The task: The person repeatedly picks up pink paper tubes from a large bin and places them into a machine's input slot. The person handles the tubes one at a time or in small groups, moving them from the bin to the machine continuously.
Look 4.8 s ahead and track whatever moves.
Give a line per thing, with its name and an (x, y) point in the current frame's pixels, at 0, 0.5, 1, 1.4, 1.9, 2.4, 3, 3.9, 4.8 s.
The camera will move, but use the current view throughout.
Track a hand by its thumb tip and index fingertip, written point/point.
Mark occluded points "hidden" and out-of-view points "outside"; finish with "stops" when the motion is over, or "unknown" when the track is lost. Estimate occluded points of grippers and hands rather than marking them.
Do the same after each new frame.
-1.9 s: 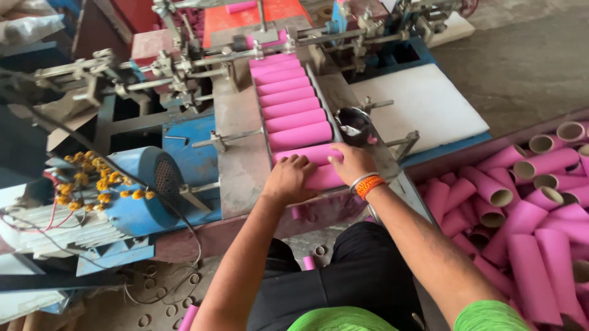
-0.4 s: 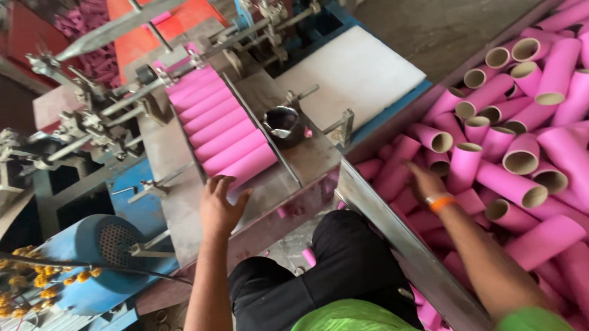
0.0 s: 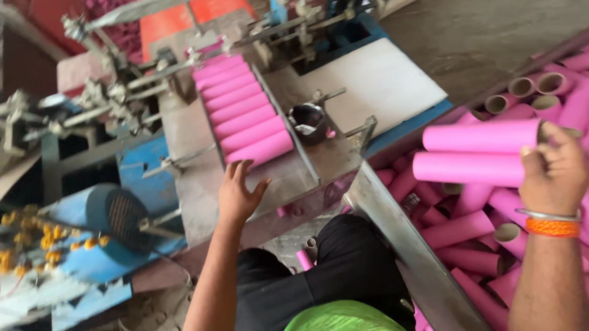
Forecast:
pair of pink paper tubes: (256, 143) (249, 119) stops
pair of pink paper tubes: (479, 153) (275, 165) (271, 162) (270, 156) (259, 146) (255, 130) stops
pair of pink paper tubes: hidden hidden hidden (468, 173) (466, 194) (337, 160) (277, 164) (264, 161) (262, 145)
left hand: (269, 181)/(252, 161) (279, 192)/(269, 168) (266, 186)/(257, 162) (265, 184)/(257, 163) (265, 182)/(253, 163) (263, 184)/(248, 166) (279, 199)/(267, 171) (265, 171)/(250, 150) (265, 165)/(252, 150)
right hand: (523, 151)/(539, 136) (297, 150)/(300, 143) (480, 188)/(486, 184) (448, 172)/(447, 154) (495, 192)/(487, 170) (373, 146)/(366, 142) (309, 150)/(299, 140) (459, 195)/(465, 180) (445, 178)/(448, 173)

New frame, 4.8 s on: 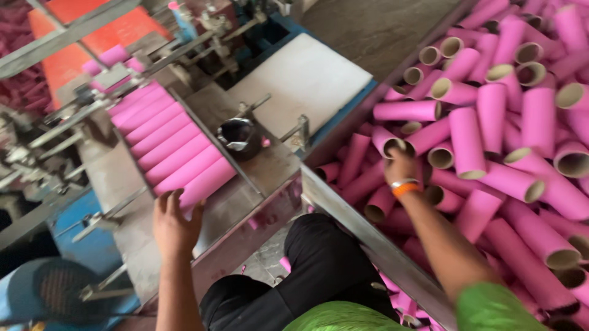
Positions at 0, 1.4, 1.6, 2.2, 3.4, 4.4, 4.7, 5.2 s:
pair of pink paper tubes: (197, 177) (148, 140) stops
pair of pink paper tubes: (394, 149) (220, 187) (215, 185) (209, 187) (194, 180) (162, 147) stops
pair of pink paper tubes: hidden hidden hidden hidden (429, 130) (197, 190) (201, 185) (201, 183)
left hand: (202, 200)/(183, 188) (221, 219)/(206, 201) (215, 221)/(198, 204) (223, 195)/(197, 180) (206, 202)/(179, 189) (210, 210)/(196, 197) (200, 211)/(190, 194) (198, 207)/(186, 194)
right hand: (387, 156)/(388, 150) (237, 173)/(243, 164) (291, 145)/(292, 137) (435, 189)/(440, 180) (443, 127)/(451, 125) (306, 130)/(305, 129) (433, 159)/(431, 158) (385, 161)/(386, 144)

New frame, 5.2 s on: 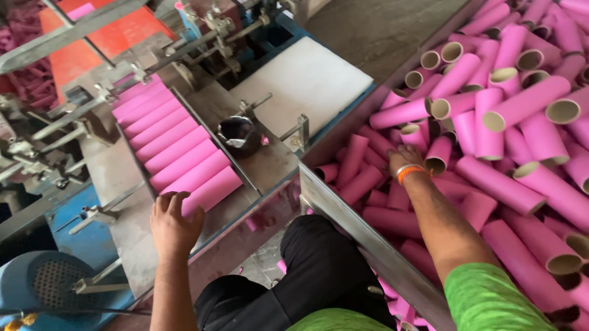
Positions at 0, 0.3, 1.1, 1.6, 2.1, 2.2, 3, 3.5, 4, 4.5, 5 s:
pair of pink paper tubes: (202, 182) (187, 177) (131, 139) stops
pair of pink paper tubes: hidden (417, 173) (411, 116) (239, 167) (221, 174) (212, 178) (190, 180) (191, 173) (191, 169) (171, 140) (171, 140)
pair of pink paper tubes: hidden hidden hidden hidden hidden hidden hidden hidden (353, 120) (233, 160) (215, 173)
left hand: (198, 206)/(186, 193) (198, 206)/(184, 195) (201, 203)/(188, 193) (225, 205)/(195, 182) (219, 206)/(202, 188) (215, 209)/(192, 189) (194, 204)/(175, 191) (200, 205)/(181, 190) (194, 200)/(181, 189) (201, 202)/(179, 187) (206, 210)/(191, 194)
right hand: (387, 165)/(388, 148) (406, 154)/(402, 136) (437, 94)/(439, 93) (247, 145)/(243, 136) (366, 130)/(366, 123) (403, 142)/(403, 137) (330, 164)/(324, 159) (336, 156)/(341, 154) (380, 105)/(386, 89) (239, 140)/(234, 131) (320, 130)/(323, 122)

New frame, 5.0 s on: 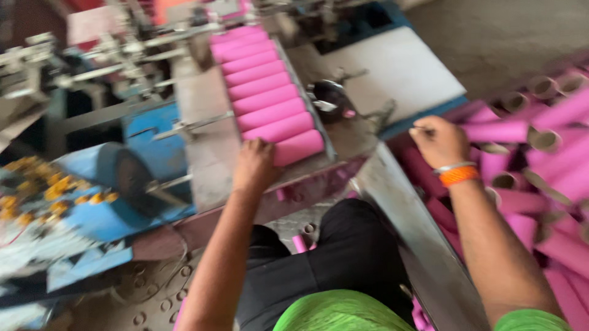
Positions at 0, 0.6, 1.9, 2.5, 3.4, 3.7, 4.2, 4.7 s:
pair of pink paper tubes: (287, 138) (278, 137) (279, 113) (255, 72) stops
pair of pink paper tubes: hidden (516, 210) (432, 142) (293, 134) (283, 129) (280, 130) (278, 123) (278, 120)
left hand: (279, 167)/(272, 147) (287, 146)/(273, 125) (279, 129)/(268, 115) (296, 166)/(281, 133) (283, 145)/(274, 128) (279, 148)/(271, 133) (283, 144)/(271, 131) (279, 140)/(270, 129)
right hand: (413, 131)/(418, 125) (488, 200)/(500, 191) (485, 138)/(509, 113) (317, 121)/(309, 110) (491, 213)/(500, 198) (444, 188)/(445, 188) (487, 209)/(486, 208) (558, 145)/(559, 133)

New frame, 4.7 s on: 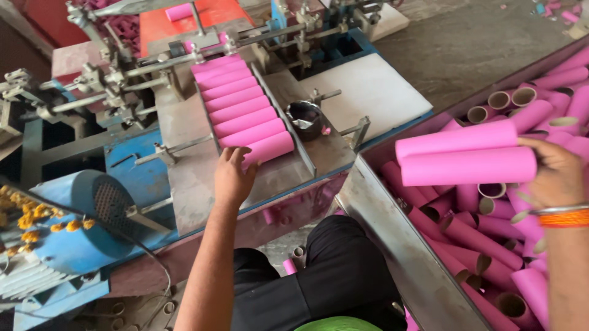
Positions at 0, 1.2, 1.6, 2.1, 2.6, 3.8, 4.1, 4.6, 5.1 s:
pair of pink paper tubes: (258, 142) (245, 93) (245, 93) (245, 93) (245, 93) (245, 93) (245, 93) hidden hidden
pair of pink paper tubes: (463, 154) (264, 152) (264, 149) (257, 139) (255, 140) (243, 104) stops
pair of pink paper tubes: hidden hidden hidden (412, 183) (402, 184) (275, 155) (270, 149) (257, 148) (253, 130)
left hand: (258, 161)/(249, 150) (260, 178)/(250, 159) (264, 167)/(255, 146) (263, 166)/(248, 150) (260, 165)/(244, 151) (270, 181)/(264, 158) (262, 176)/(255, 155) (262, 158)/(249, 136) (257, 149)/(244, 134)
right hand: (515, 157)/(514, 146) (425, 158)/(423, 152) (446, 221)/(449, 208) (421, 212)/(428, 194) (419, 198)/(414, 189) (314, 140)/(306, 129) (418, 155)/(415, 146) (445, 207)/(465, 191) (434, 207)/(434, 209)

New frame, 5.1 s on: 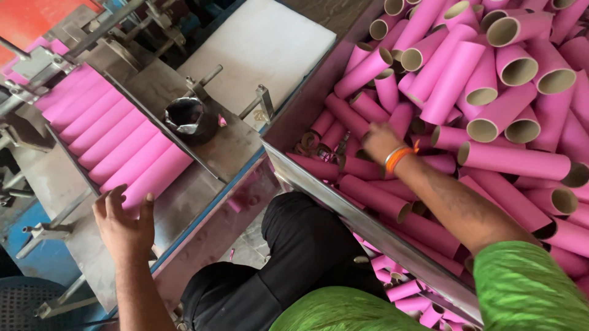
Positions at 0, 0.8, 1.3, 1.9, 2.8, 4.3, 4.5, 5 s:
pair of pink paper tubes: (144, 171) (150, 178) (122, 168) (101, 146) stops
pair of pink paper tubes: hidden hidden (264, 101) (173, 184) (136, 164) stops
pair of pink paper tubes: hidden hidden hidden hidden (368, 117) (195, 100) (195, 100) (199, 128)
left hand: (152, 197)/(126, 191) (150, 204)/(125, 199) (137, 206)/(121, 199) (175, 217)/(157, 201) (156, 223)/(134, 210) (177, 241)/(129, 228) (178, 241)/(131, 227) (177, 242)/(124, 227)
right hand: (370, 146)/(371, 147) (364, 146)/(363, 146) (312, 86)/(285, 69) (257, 120)/(254, 116) (359, 129)/(354, 107) (170, 68)/(166, 69) (170, 71)/(165, 76) (201, 85)/(197, 80)

